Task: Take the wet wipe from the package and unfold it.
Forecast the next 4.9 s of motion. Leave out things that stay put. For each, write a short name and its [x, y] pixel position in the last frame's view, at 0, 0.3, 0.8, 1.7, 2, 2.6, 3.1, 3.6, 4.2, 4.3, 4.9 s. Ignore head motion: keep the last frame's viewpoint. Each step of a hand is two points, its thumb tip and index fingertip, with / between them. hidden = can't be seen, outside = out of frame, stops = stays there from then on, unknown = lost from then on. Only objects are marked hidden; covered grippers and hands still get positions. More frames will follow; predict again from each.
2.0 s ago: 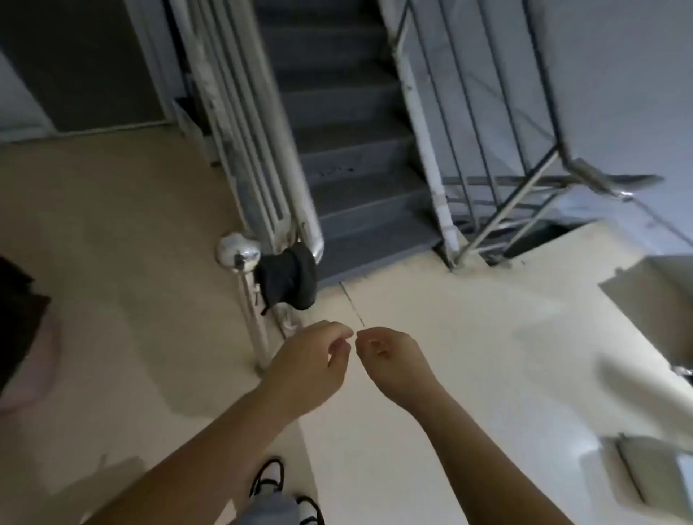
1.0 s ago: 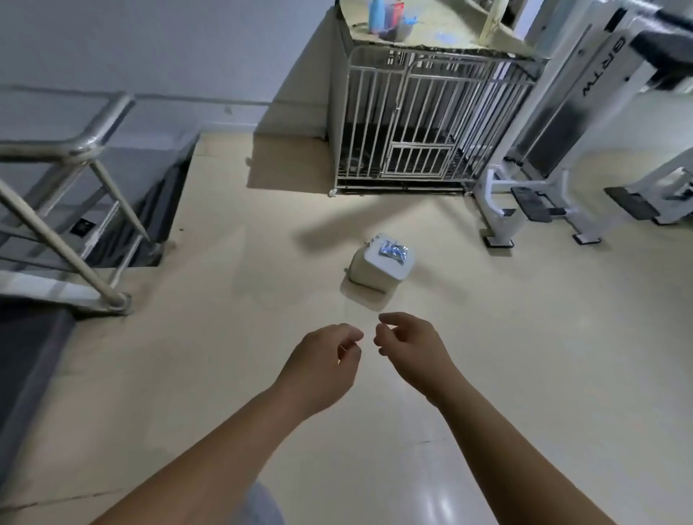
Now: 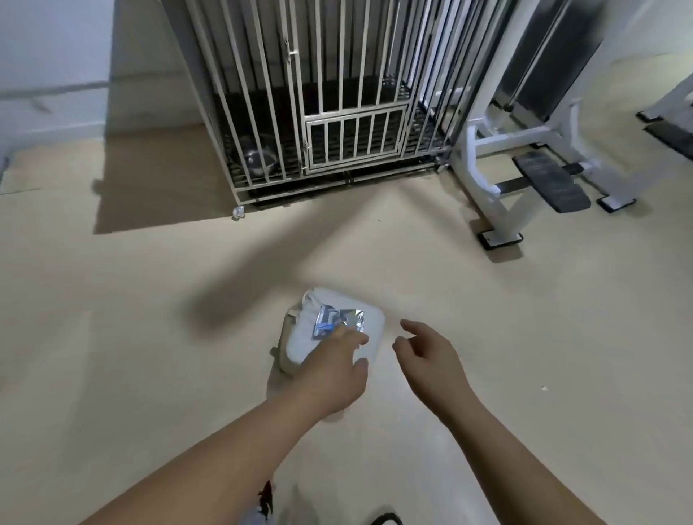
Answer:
silver and blue wet wipe package: [338, 322] [348, 324] [348, 326] [341, 327] [342, 328] [349, 329] [340, 327] stops
left hand: [363, 358]/[369, 337] [344, 331]/[351, 314] [340, 320]/[338, 323] [330, 318]/[322, 324] [333, 317]/[335, 319] [343, 318]/[342, 316] [331, 304]/[333, 302] [334, 311]/[333, 312] [329, 293]/[336, 297] [328, 290]/[333, 295] [341, 317]/[341, 309]
right hand: [403, 340]/[398, 320] [360, 337]/[357, 331] [353, 321]/[354, 328] [356, 315]/[360, 327] [358, 314]/[357, 324] [357, 315]/[358, 326] [360, 315]/[361, 326] [360, 315]/[359, 326] [361, 317]/[358, 324] [360, 316]/[360, 325] [348, 316]/[347, 316]

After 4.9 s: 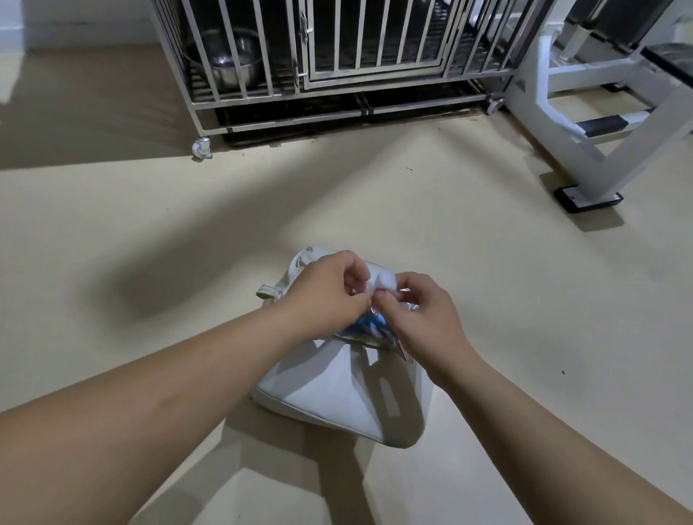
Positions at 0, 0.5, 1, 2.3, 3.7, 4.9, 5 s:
white wet wipe: [381, 283] [423, 285] [355, 256] hidden hidden hidden hidden
left hand: [370, 298]/[369, 281] [360, 279]/[362, 287] [362, 241]/[338, 262] unknown
right hand: [385, 296]/[383, 296] [438, 279]/[434, 274] [377, 299]/[371, 312] unknown

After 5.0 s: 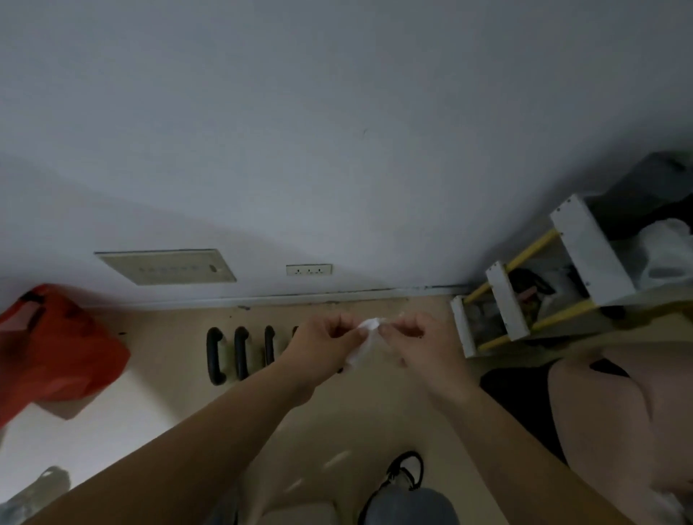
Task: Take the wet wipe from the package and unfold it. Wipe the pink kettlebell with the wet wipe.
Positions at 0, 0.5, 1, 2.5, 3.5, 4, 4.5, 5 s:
white wet wipe: [365, 341] [324, 366] [321, 365] [320, 381] [302, 370] [316, 368] [321, 364] [310, 371]
pink kettlebell with black handle: [342, 349] [342, 349] [342, 349] [342, 349] [342, 349] [342, 349] [343, 347] [331, 402]
left hand: [368, 324]/[371, 337] [319, 352]/[323, 358] [299, 349]/[302, 352] [324, 382]/[324, 375] [304, 353]/[302, 353] [312, 347]/[315, 350] [312, 346]/[309, 347] [305, 370]/[304, 375]
right hand: [381, 324]/[387, 327] [330, 359]/[324, 361] [333, 359]/[326, 361] [325, 335]/[323, 340] [342, 361]/[342, 362] [337, 342]/[337, 349] [337, 342]/[339, 350] [325, 396]/[323, 404]

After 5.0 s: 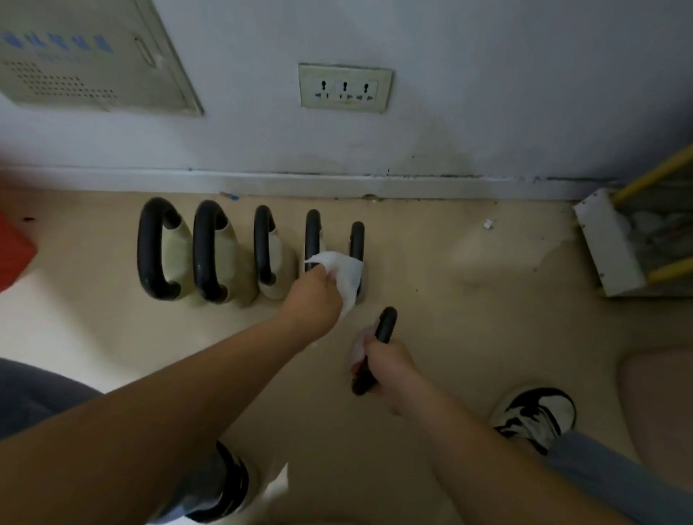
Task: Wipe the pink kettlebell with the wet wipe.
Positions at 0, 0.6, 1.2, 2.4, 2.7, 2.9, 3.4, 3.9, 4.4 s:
white wet wipe: [340, 277] [383, 360] [398, 344] [342, 352] [376, 356] [345, 349] [374, 356] [381, 346] [369, 351]
pink kettlebell with black handle: [370, 349] [396, 346] [405, 353] [338, 367] [387, 343] [336, 365] [383, 344] [389, 341] [381, 344]
left hand: [331, 272]/[327, 285] [372, 387]/[365, 340] [379, 360]/[387, 332] [394, 354]/[403, 320] [342, 377]/[371, 334] [397, 349]/[405, 306] [346, 381]/[363, 335] [358, 371]/[373, 331] [391, 322]/[382, 319]
right hand: [365, 333]/[359, 349] [404, 327]/[402, 325] [407, 327]/[394, 334] [410, 333]/[394, 335] [401, 328]/[388, 328] [417, 317]/[387, 329] [408, 323]/[389, 323] [412, 325]/[388, 334] [412, 317]/[376, 319]

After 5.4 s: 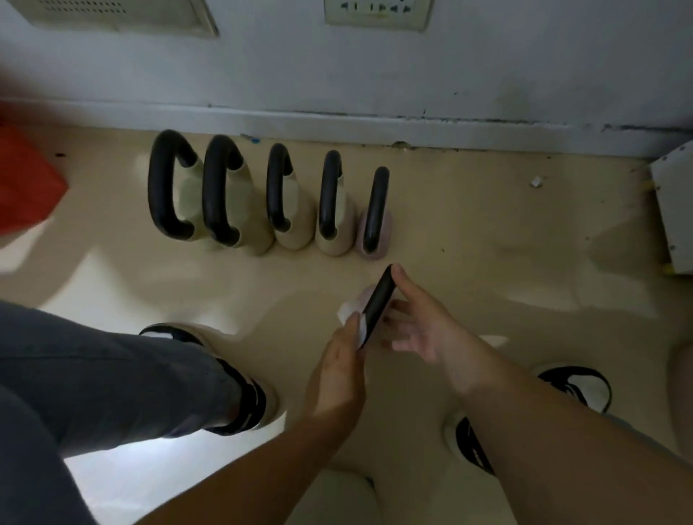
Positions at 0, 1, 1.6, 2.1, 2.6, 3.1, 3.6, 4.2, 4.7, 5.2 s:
white wet wipe: [353, 319] [359, 324] [362, 354] [379, 371] [383, 262] [404, 251] [409, 294] [371, 326] [358, 350] [384, 320]
pink kettlebell with black handle: [375, 308] [375, 308] [374, 304] [379, 319] [418, 324] [405, 323] [417, 294] [401, 319] [396, 324] [411, 311]
left hand: [364, 341]/[361, 314] [354, 324]/[371, 321] [336, 298]/[348, 302] [351, 343]/[365, 347] [400, 277]/[394, 268] [406, 266]/[403, 271] [428, 330]/[428, 285] [375, 338]/[384, 320] [365, 365]/[364, 333] [397, 366]/[393, 320]
right hand: [387, 267]/[376, 290] [380, 267]/[370, 290] [382, 269]/[376, 268] [391, 269]/[382, 275] [428, 324]/[431, 338] [430, 324]/[426, 339] [436, 298]/[397, 328] [429, 277]/[373, 336] [425, 274]/[383, 343] [443, 282]/[407, 300]

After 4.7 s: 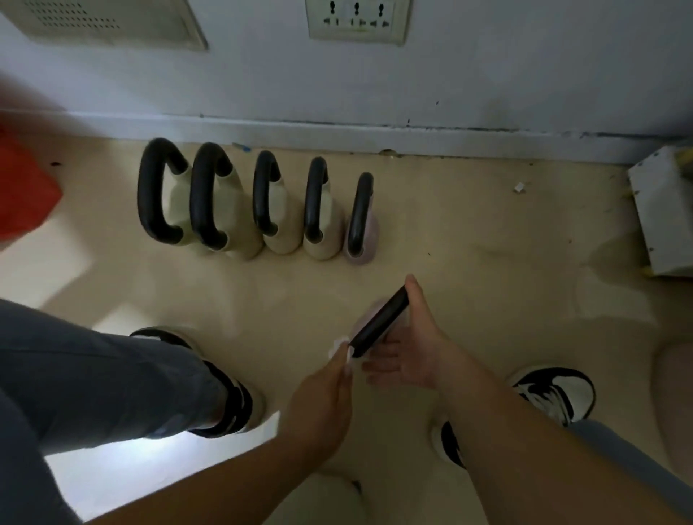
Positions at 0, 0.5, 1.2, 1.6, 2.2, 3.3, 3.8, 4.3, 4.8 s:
white wet wipe: [341, 350] [366, 319] [379, 321] [413, 304] [407, 315] hidden [378, 353] [337, 330] [374, 306]
pink kettlebell with black handle: [379, 324] [394, 312] [393, 306] [390, 313] [385, 322] [378, 338] [388, 313] [380, 321] [394, 308]
left hand: [347, 363]/[347, 333] [378, 365]/[374, 319] [354, 371]/[349, 370] [394, 347]/[423, 318] [390, 286]/[390, 299] [428, 296]/[410, 296] [351, 378]/[383, 341] [341, 322]/[339, 319] [379, 314]/[384, 300]
right hand: [405, 274]/[368, 344] [425, 283]/[391, 301] [427, 310]/[398, 318] [425, 296]/[385, 305] [430, 302]/[395, 314] [438, 303]/[393, 302] [422, 294]/[381, 313] [408, 295]/[379, 317] [412, 293]/[377, 315]

